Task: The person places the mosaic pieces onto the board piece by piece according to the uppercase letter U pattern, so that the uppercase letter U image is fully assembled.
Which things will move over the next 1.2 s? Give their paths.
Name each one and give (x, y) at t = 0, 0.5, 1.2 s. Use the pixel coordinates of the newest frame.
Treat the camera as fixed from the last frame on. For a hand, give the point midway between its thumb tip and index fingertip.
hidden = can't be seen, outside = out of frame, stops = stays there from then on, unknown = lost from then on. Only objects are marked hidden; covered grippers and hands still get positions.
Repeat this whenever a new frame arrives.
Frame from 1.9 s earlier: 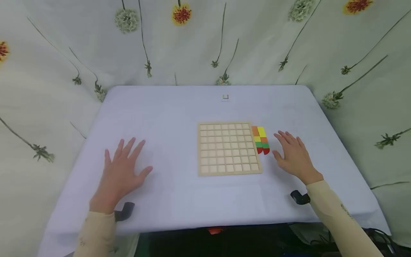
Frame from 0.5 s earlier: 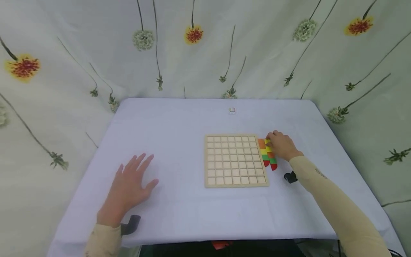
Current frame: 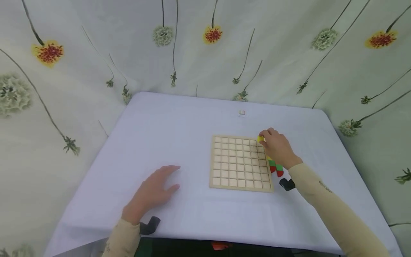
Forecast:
yellow square tile: (260, 139) (231, 142) (225, 146)
left hand: (170, 176) (172, 186) (172, 188)
right hand: (251, 141) (223, 144) (216, 147)

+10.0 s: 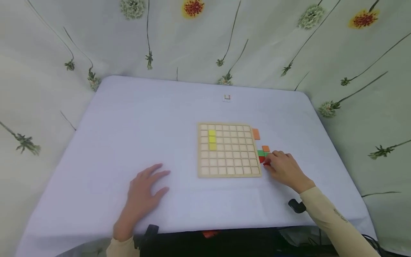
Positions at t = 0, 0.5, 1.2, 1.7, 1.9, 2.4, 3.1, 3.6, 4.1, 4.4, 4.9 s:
red quarter-circle tile: (267, 161) (266, 161) (217, 153) (213, 153) stops
green square tile: (267, 154) (267, 154) (267, 154) (267, 154) (267, 154) (267, 154) (267, 155) (243, 153) (223, 153) stops
right hand: (258, 166) (259, 165) (209, 156) (205, 156) (205, 156) (248, 152) (260, 158) (235, 154) (214, 155) (212, 155) (232, 151)

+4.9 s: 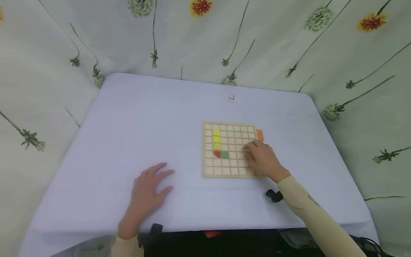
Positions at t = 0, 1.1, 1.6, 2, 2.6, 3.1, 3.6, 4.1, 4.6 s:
green square tile: hidden (265, 152) (253, 150) (234, 152) stops
right hand: (237, 152) (256, 154) (245, 150) (225, 153) (223, 155) (253, 158) (258, 165) (258, 165) (254, 158)

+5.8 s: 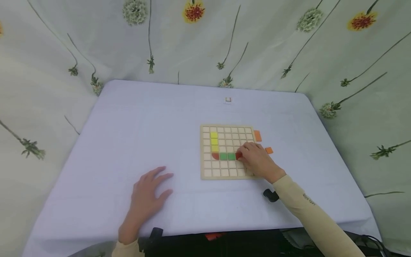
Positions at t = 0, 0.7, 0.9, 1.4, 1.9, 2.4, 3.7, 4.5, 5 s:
orange square tile: (269, 151) (269, 149) (269, 150) (263, 148) (243, 147) (238, 148) stops
orange square tile: (259, 138) (259, 138) (259, 138) (259, 138) (259, 138) (259, 138) (259, 138) (245, 139) (238, 142)
right hand: (230, 157) (259, 151) (260, 151) (255, 149) (233, 149) (228, 149) (251, 141) (237, 140) (229, 142)

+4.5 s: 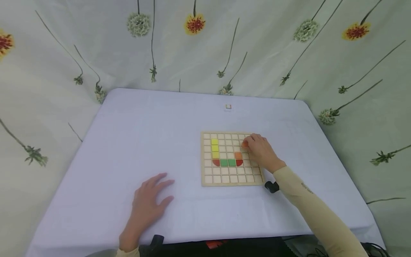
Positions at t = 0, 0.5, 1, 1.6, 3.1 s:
orange square tile: (245, 146) (238, 148) stops
orange square tile: (257, 139) (257, 139) (257, 139) (258, 139) (236, 140)
right hand: (238, 146) (230, 149) (231, 147) (250, 140) (229, 140)

